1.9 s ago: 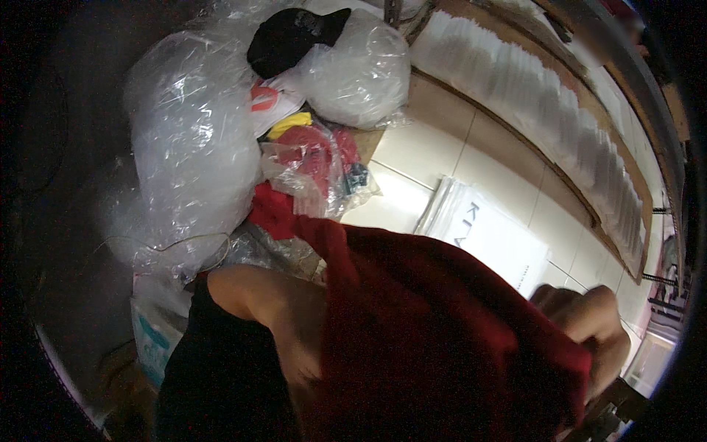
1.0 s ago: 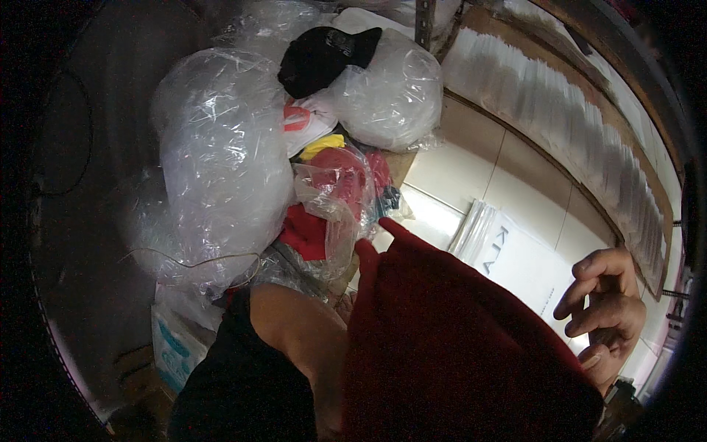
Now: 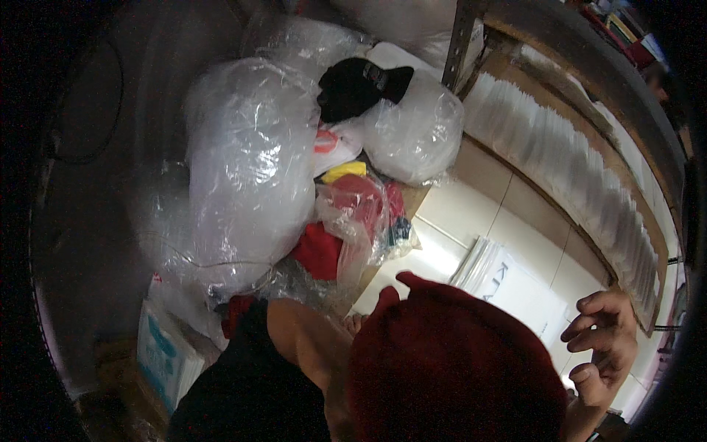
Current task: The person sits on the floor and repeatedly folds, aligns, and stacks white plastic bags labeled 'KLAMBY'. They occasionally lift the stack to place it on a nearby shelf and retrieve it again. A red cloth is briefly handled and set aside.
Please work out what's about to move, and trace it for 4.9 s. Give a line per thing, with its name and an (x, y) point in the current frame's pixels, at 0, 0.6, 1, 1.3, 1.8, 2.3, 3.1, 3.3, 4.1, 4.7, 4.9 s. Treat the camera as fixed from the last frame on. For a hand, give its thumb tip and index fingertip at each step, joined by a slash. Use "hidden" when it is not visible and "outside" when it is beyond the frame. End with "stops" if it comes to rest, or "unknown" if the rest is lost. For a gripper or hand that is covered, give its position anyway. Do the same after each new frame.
red cloth: (455, 365) (470, 359) (475, 360) (496, 364) (468, 290) (446, 259) (431, 391) (475, 391) (345, 115) (334, 149) (334, 149)
left hand: outside/(498, 413) outside/(493, 415) outside/(492, 419) outside (493, 374)/(519, 322) (450, 293)/(466, 239) (461, 438)/(512, 424) (481, 440)/(527, 430) (346, 87)/(357, 89) (482, 307)/(514, 312) outside
right hand: (580, 371)/(579, 343) (576, 349)/(578, 334) (572, 348)/(576, 328) (578, 343)/(586, 329) (588, 338)/(591, 315) (577, 336)/(588, 313) (581, 337)/(595, 315) (581, 336)/(594, 314) (582, 317)/(594, 298) (579, 326)/(584, 314) (546, 358)/(549, 350)

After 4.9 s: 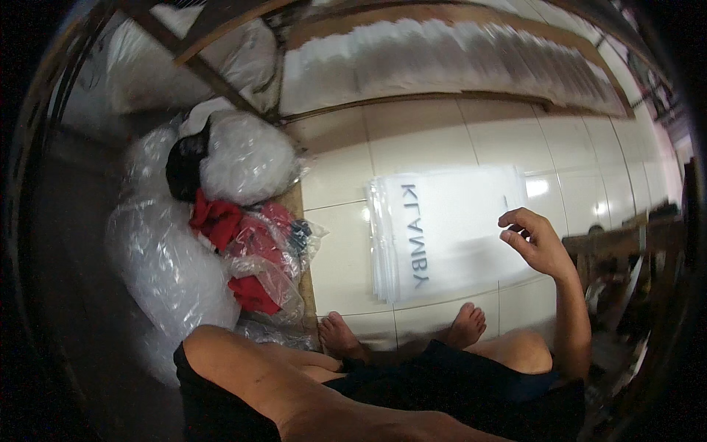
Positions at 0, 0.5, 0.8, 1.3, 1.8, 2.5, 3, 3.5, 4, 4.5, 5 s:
stack of white KLAMBY plastic bags: (451, 232) (451, 232) (451, 232) (455, 230) (459, 231) (464, 227) (470, 223) (475, 225) (471, 226) (469, 237) (456, 234)
left hand: (466, 401)/(539, 389) (564, 422)/(598, 401) (534, 320)/(537, 320) (393, 229)/(357, 224) (411, 221)/(375, 212) (410, 216)/(382, 203) (426, 206)/(395, 197) (429, 207)/(395, 196) (414, 212)/(390, 198) (397, 215)/(385, 204) (383, 219)/(371, 210)
right hand: (509, 237)/(509, 227) (526, 241)/(522, 237) (527, 229)/(529, 224) (515, 227)/(526, 219) (516, 228)/(525, 222) (520, 233)/(523, 228) (527, 231)/(535, 227) (529, 230)/(533, 223) (525, 235)/(529, 225) (523, 249)/(524, 238) (510, 265)/(511, 254)

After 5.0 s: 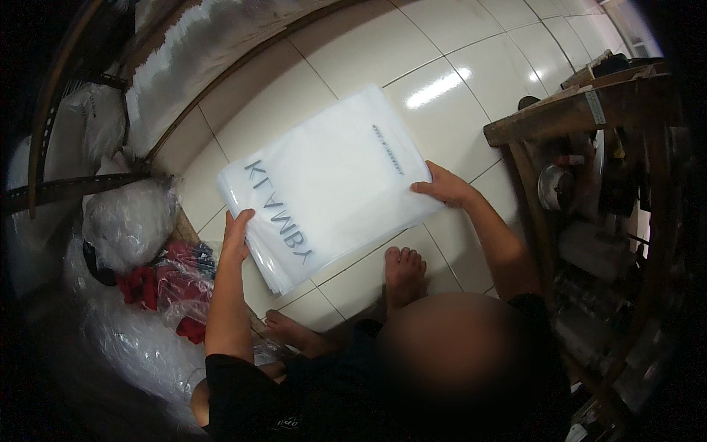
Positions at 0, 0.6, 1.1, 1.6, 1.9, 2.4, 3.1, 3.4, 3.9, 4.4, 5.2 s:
left hand: (252, 209)/(244, 202) (263, 200)/(238, 199) (244, 211)/(250, 204) (243, 207)/(244, 202) (270, 207)/(240, 207) (269, 203)/(246, 202) (270, 192)/(243, 192) (270, 193)/(257, 192) (268, 197)/(253, 195) (282, 195)/(278, 181) (307, 197)/(292, 189)
right hand: (413, 187)/(415, 170) (411, 162)/(417, 158) (408, 164)/(411, 161) (404, 167)/(404, 159) (405, 168)/(407, 158) (408, 164)/(410, 156) stops

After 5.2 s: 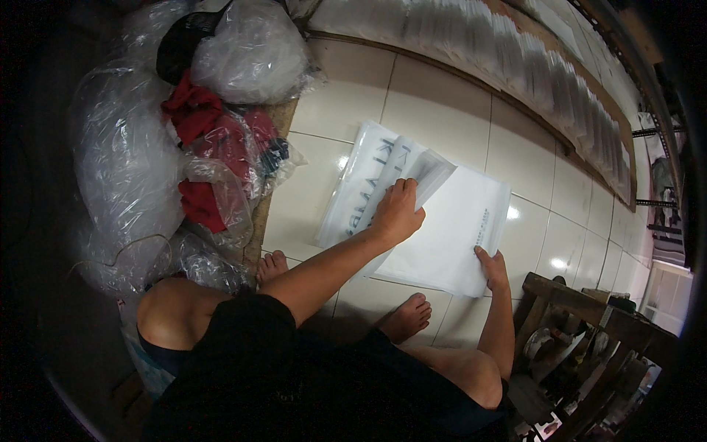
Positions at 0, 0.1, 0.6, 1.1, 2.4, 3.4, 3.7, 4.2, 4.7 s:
left hand: (418, 208)/(411, 191) (421, 214)/(416, 194) (423, 219)/(419, 194) (420, 215)/(414, 196) (406, 193)/(402, 180) (461, 203)/(451, 197) (464, 216)/(457, 213) (388, 180)/(375, 164) (411, 188)/(408, 179)
right hand: (478, 248)/(478, 246) (478, 248)/(478, 246) (478, 249)/(477, 246) (477, 249)/(478, 245) (443, 238)/(481, 211) (440, 242)/(470, 209) (437, 241)/(472, 212) (457, 235)/(485, 207) (457, 236)/(485, 206)

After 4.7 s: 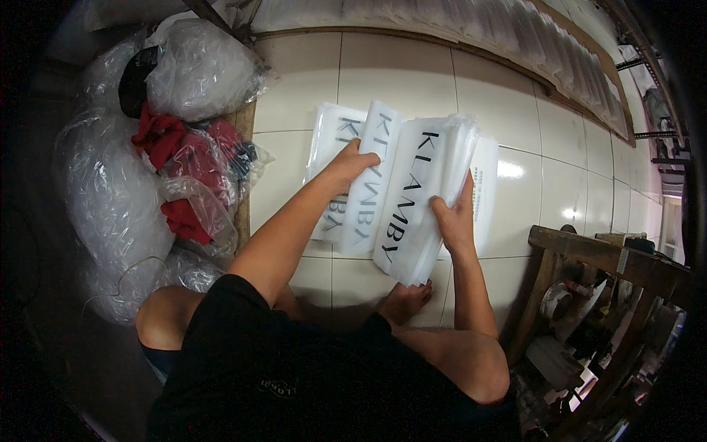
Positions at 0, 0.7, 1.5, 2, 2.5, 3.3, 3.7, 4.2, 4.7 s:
stack of white KLAMBY plastic bags: (407, 188) (403, 182) (405, 182) (398, 183) (393, 185) (394, 185) (396, 185) (392, 187) (437, 120)
left hand: (379, 160)/(378, 152) (376, 156)/(372, 160) (351, 149)/(329, 129) (337, 147)/(308, 107) (331, 153)/(303, 128) (332, 152)/(308, 134) (327, 150)/(315, 135) (322, 158)/(314, 142) (335, 119)/(319, 92)
right hand: (436, 199)/(461, 161) (396, 184)/(428, 149) (343, 208)/(352, 165) (470, 193)/(492, 189) (464, 193)/(467, 188) (454, 199)/(461, 190) (464, 198)/(460, 194) (458, 197)/(455, 196) (495, 200)/(492, 195)

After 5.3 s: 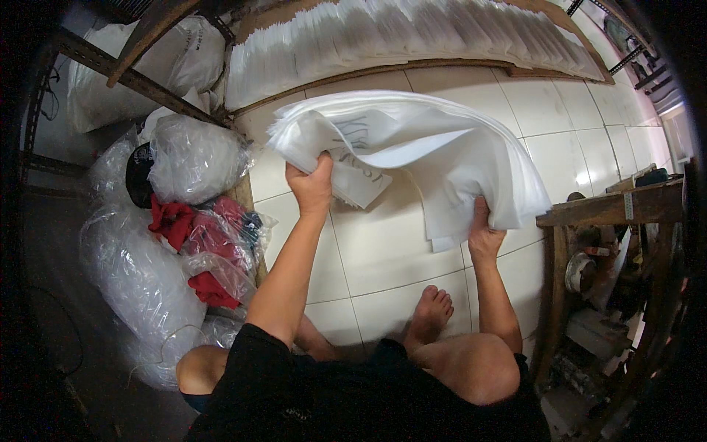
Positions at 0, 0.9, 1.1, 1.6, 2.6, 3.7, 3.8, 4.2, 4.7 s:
stack of white KLAMBY plastic bags: (414, 144) (418, 224) stops
left hand: (327, 153)/(313, 143) (356, 201)/(333, 177) (364, 207)/(328, 175) (360, 218)/(340, 182) (369, 234)/(363, 205) (371, 238)/(365, 208) (370, 228)/(354, 195) (358, 208)/(319, 186) (354, 209)/(323, 193)
right hand: (477, 200)/(488, 187) (492, 208)/(491, 212) (485, 210)/(483, 216) (487, 214)/(485, 215) (486, 212)/(487, 211) stops

